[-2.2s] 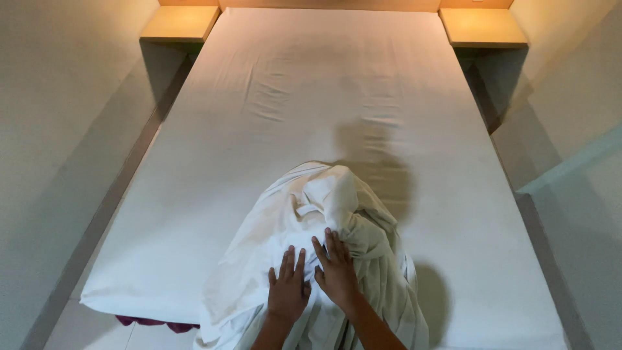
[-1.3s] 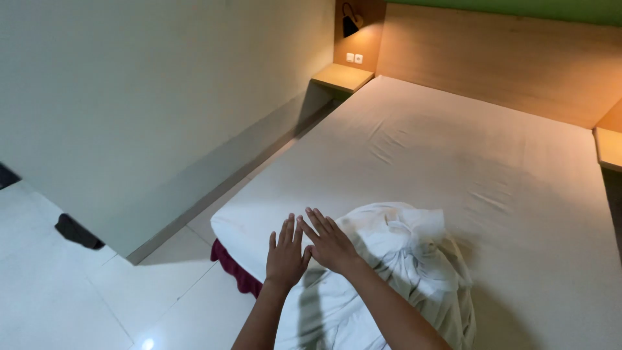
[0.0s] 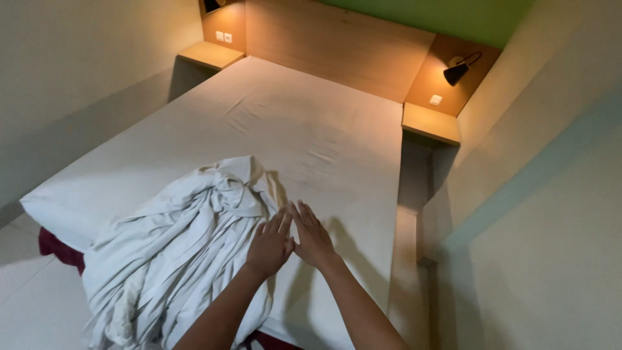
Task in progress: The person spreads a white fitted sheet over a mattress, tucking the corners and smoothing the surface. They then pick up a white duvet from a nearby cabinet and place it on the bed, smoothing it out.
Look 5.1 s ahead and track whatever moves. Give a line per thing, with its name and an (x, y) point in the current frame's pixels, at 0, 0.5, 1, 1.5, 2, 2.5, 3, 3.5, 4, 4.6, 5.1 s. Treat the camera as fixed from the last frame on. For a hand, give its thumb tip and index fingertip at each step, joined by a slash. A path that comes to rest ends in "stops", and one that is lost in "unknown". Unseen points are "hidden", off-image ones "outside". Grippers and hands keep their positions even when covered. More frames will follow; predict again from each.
white duvet: (185, 253) (185, 253) (185, 253) (185, 253) (185, 253) (222, 181) (218, 188) (223, 184) (221, 189) (217, 196) (222, 208)
left hand: (292, 239)/(290, 211) (330, 244)/(324, 218) (276, 225)/(267, 204) (231, 216)/(222, 196) (238, 212)/(230, 188) (253, 211)/(243, 187) (251, 225)/(238, 203) (247, 206)/(232, 193) (251, 222)/(244, 205) (250, 227)/(240, 210) (249, 236)/(239, 218)
right hand: (291, 239)/(290, 203) (326, 246)/(329, 212) (280, 229)/(287, 202) (260, 210)/(260, 186) (282, 215)/(286, 189) (280, 211)/(284, 184) (275, 210)/(271, 197) (255, 234)/(254, 223) (261, 241)/(257, 228) (266, 220)/(258, 199) (282, 233)/(284, 210)

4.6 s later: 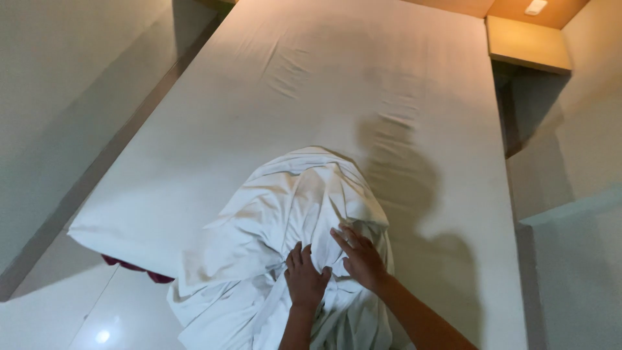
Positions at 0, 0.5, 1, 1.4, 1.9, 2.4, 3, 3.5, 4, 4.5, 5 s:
white duvet: (287, 248) (293, 260) (323, 278) (343, 289) (337, 252) (341, 269) (349, 276) (340, 280) (329, 272) (324, 263) (320, 257)
left hand: (328, 271)/(308, 247) (331, 289)/(314, 264) (355, 290)/(332, 266) (378, 310)/(353, 287) (381, 327)/(354, 313) (382, 303)/(356, 306) outside (350, 342)/(338, 347) (364, 276)/(331, 258) (374, 278)/(347, 261) (373, 276)/(348, 258)
right hand: (348, 261)/(333, 233) (369, 273)/(368, 242) (408, 275)/(405, 240) (405, 279)/(394, 256) (383, 272)/(373, 252) (402, 326)/(391, 317) (366, 268)/(352, 253) (363, 281)/(345, 267) (377, 269)/(349, 243) (369, 267)/(353, 233) (371, 256)/(349, 232)

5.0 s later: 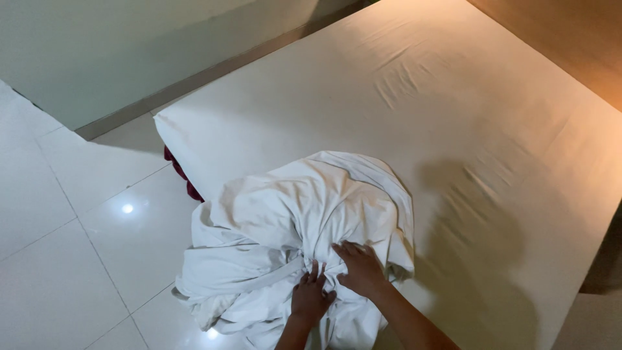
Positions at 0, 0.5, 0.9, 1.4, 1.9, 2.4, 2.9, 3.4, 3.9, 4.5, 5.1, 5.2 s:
white duvet: (296, 245) (309, 246) (313, 237) (321, 250) (326, 258) (316, 273) (323, 300) (319, 344) (310, 342) (294, 297) (265, 266) (268, 268)
left hand: (334, 297)/(324, 267) (334, 296)/(323, 272) (374, 271)/(355, 238) (348, 281)/(350, 266) (314, 275)/(312, 272) (334, 306)/(321, 273) outside/(342, 338) outside outside outside/(247, 343) (237, 324)/(234, 303) (239, 324)/(237, 303)
right hand: (342, 278)/(337, 244) (408, 290)/(413, 255) (396, 281)/(403, 249) (402, 271)/(409, 236) (393, 267)/(382, 255) (382, 344)/(377, 329) outside outside outside (271, 319)/(274, 270) (272, 276)/(275, 237) (272, 273)/(274, 235)

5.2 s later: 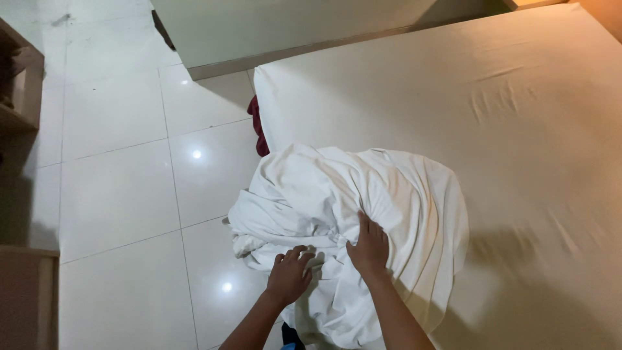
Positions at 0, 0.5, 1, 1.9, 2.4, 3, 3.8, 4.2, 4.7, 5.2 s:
white duvet: (350, 233) (349, 232) (337, 234) (352, 250) (353, 248) (358, 247) (359, 270) (350, 287) (358, 268) (363, 278)
left hand: (309, 273)/(311, 255) (308, 272)/(311, 252) (317, 283)/(325, 254) (331, 287)/(336, 265) (337, 299)/(340, 263) (327, 279)/(343, 262) (369, 298)/(376, 275) outside outside outside
right hand: (347, 242)/(360, 209) (356, 255)/(365, 235) (355, 295)/(357, 287) (358, 317)/(370, 285) (373, 319)/(380, 281) (384, 319)/(384, 285) (465, 307)/(453, 283) outside outside outside

